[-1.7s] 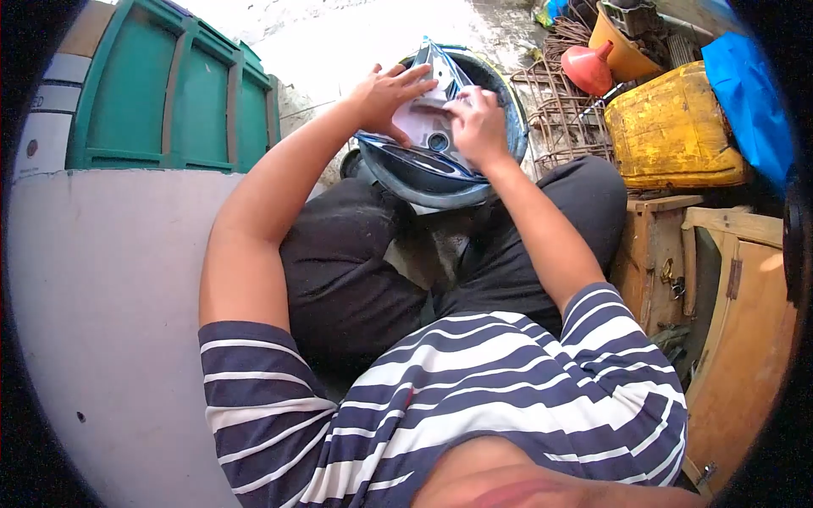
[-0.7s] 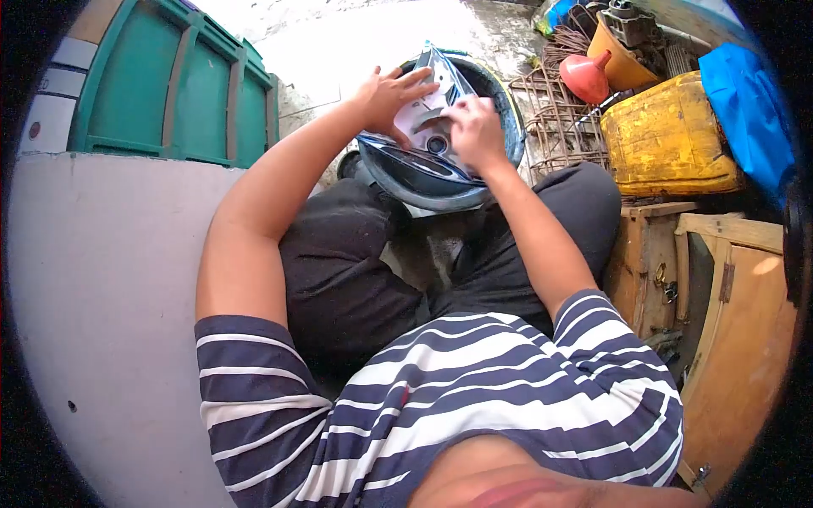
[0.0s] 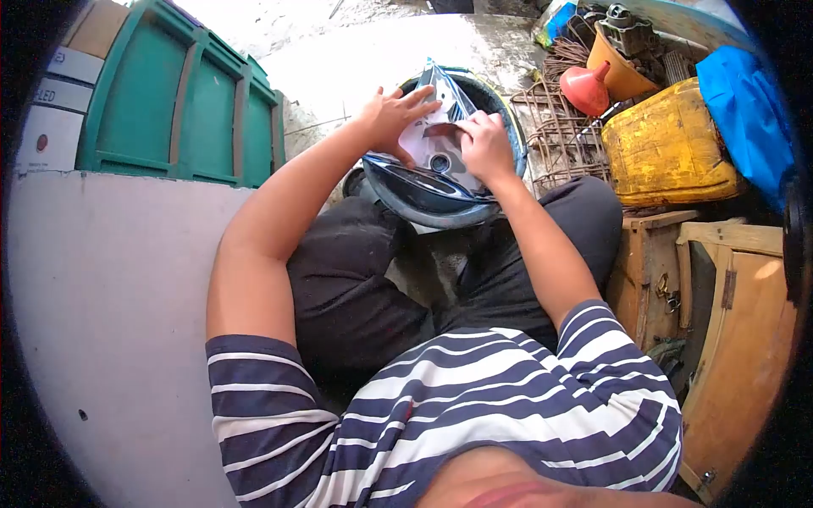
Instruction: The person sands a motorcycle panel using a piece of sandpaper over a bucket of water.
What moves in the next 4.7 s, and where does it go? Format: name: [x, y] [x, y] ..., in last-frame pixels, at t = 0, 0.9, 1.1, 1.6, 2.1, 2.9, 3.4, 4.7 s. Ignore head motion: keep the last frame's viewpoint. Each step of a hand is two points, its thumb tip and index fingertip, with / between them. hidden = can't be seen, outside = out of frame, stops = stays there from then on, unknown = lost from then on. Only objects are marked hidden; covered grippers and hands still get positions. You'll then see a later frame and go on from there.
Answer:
small folded piece of sandpaper: [443, 130] [433, 138] [441, 130] [430, 141] [471, 96] [438, 126] [432, 131] [434, 132]
right hand: [461, 133]/[456, 129] [456, 138]/[448, 132] [461, 134]/[454, 127] [455, 138]/[447, 131] [479, 112]/[479, 106] [456, 136]/[454, 130] [450, 139]/[448, 130] [457, 138]/[452, 131]

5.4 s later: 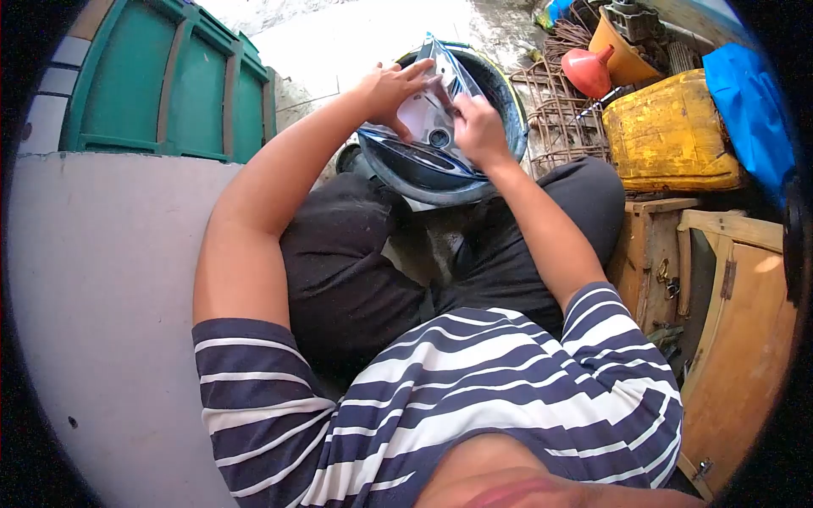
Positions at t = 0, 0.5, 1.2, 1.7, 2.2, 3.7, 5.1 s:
small folded piece of sandpaper: [441, 97] [458, 89] [437, 103] [446, 96] [449, 94] [438, 100] [442, 97]

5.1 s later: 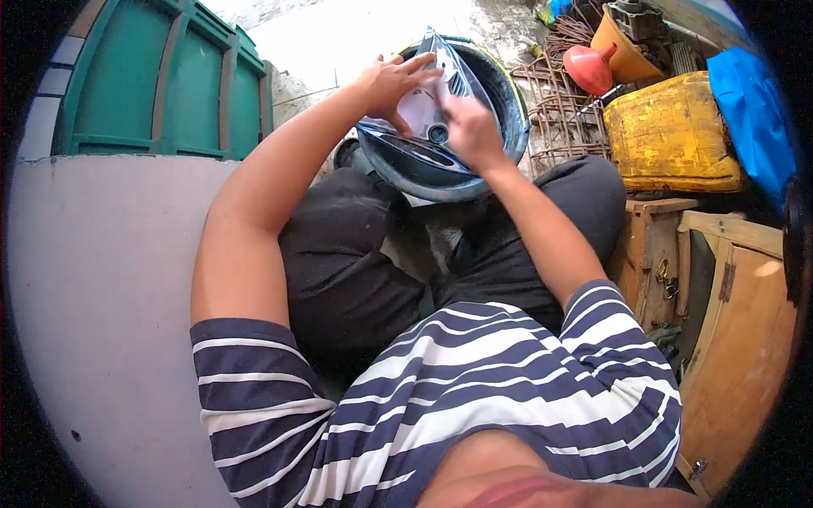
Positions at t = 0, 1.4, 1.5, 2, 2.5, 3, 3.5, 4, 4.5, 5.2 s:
small folded piece of sandpaper: [443, 93] [463, 82] [440, 95] [466, 77] [448, 99] [435, 113] [423, 120] [422, 128] [422, 123] [434, 113]
right hand: [453, 114]/[445, 107] [462, 99]/[458, 94] [452, 114]/[441, 110] [466, 97]/[460, 90] [473, 102]/[463, 96] [461, 110]/[452, 105] [453, 119]/[443, 114] [449, 123]/[440, 118] [448, 121]/[438, 116] [458, 117]/[447, 107]

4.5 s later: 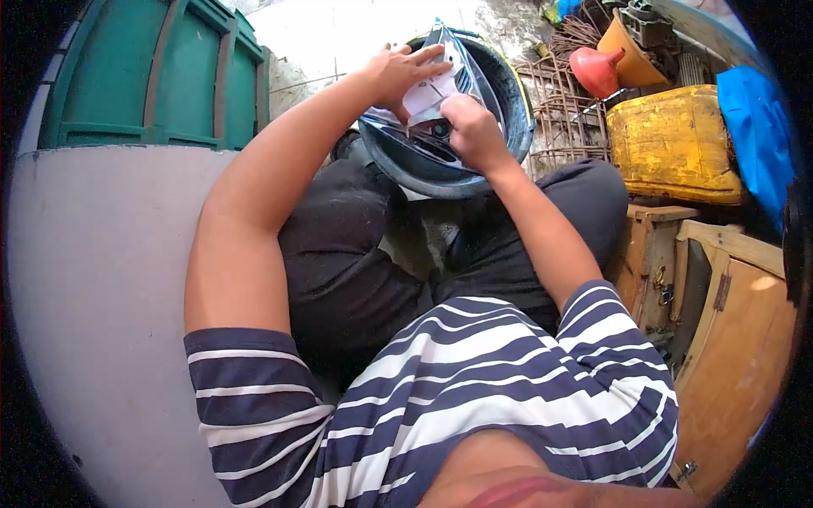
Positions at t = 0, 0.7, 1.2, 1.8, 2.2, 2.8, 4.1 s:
small folded piece of sandpaper: [428, 117] [440, 108] [446, 110] [434, 115] [433, 113] [451, 101] [450, 104]
left hand: [394, 123]/[452, 65] [394, 126]/[449, 66] [396, 125]/[453, 64] [395, 125]/[450, 65] [397, 122]/[454, 63] [397, 121]/[454, 64] [418, 126]/[453, 71]
right hand: [454, 117]/[445, 111] [465, 113]/[454, 102] [471, 114]/[463, 104] [453, 118]/[444, 110] [465, 114]/[455, 105] [473, 109]/[465, 99] [474, 113]/[468, 101]

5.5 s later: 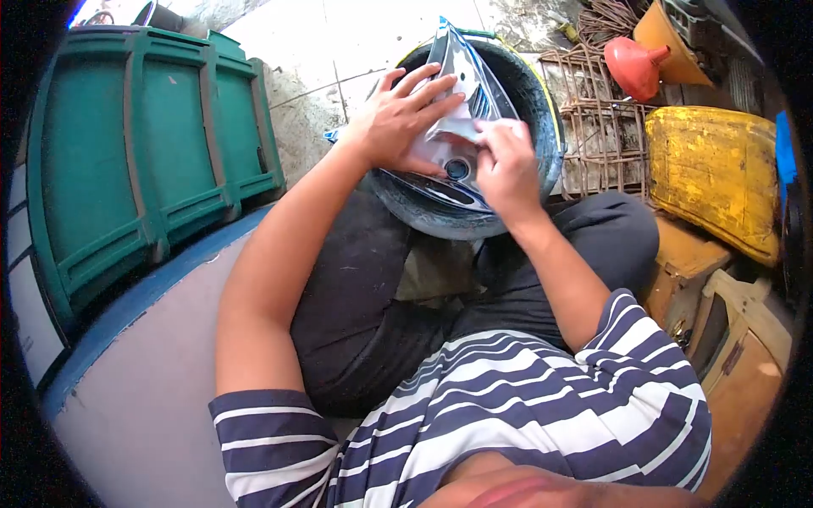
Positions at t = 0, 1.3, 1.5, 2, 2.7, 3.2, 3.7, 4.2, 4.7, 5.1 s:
triangular blue and white motorcycle panel: [441, 136] [457, 191] [454, 168] [450, 152] [443, 145] [441, 141] stops
small folded piece of sandpaper: [456, 130] [688, 233] [734, 179] [528, 90] [513, 127] [497, 194] [501, 169] [495, 175] [504, 178] [544, 159]
left hand: [436, 167]/[463, 95] [446, 181]/[410, 92] [463, 165]/[439, 86] [490, 142]/[462, 56] [462, 166]/[451, 85] [445, 151]/[450, 81] [445, 154]/[454, 82] [444, 156]/[455, 80] [450, 147]/[459, 78] [435, 92]/[440, 47]
right hand: [486, 147]/[479, 129] [673, 240]/[684, 209] [712, 213]/[727, 164] [544, 128]/[540, 106] [489, 143]/[498, 134] [493, 195]/[495, 179] [489, 172]/[493, 158] [491, 179]/[487, 166] [495, 167]/[506, 164] [523, 144]/[532, 146]

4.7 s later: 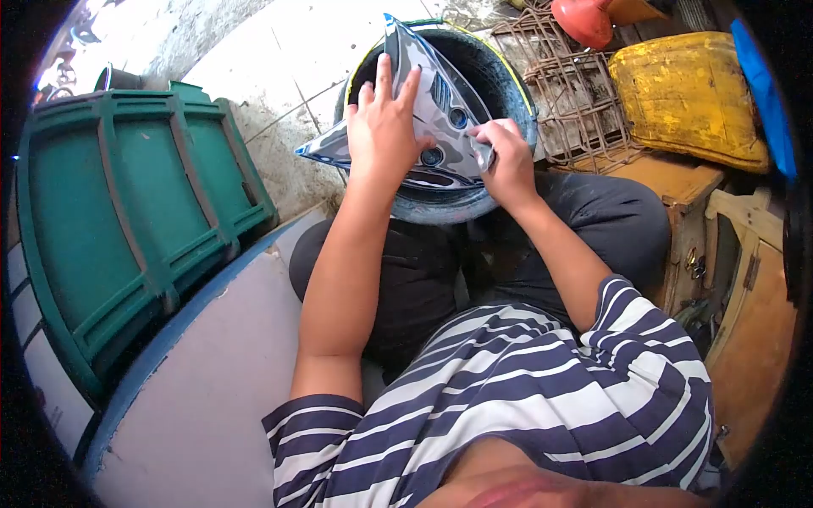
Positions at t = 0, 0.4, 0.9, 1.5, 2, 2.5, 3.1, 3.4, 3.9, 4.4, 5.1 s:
triangular blue and white motorcycle panel: [412, 128] [416, 127] [440, 131] [438, 126] stops
small folded piece of sandpaper: [483, 152] [516, 125] [510, 128] [500, 151] [501, 143] [505, 138] [480, 155] [490, 151] [506, 140] [505, 144] [491, 148]
left hand: [424, 136]/[416, 68] [396, 87]/[391, 43] [415, 92]/[418, 59] [443, 151]/[450, 81] stops
right hand: [472, 144]/[481, 139] [493, 115]/[502, 115] [501, 126]/[506, 122] [491, 145]/[499, 136] [495, 146]/[497, 138] [499, 135]/[504, 125] [485, 144]/[484, 137] [489, 141]/[495, 135] [501, 132]/[509, 128] [501, 136]/[508, 133] [490, 140]/[496, 136]

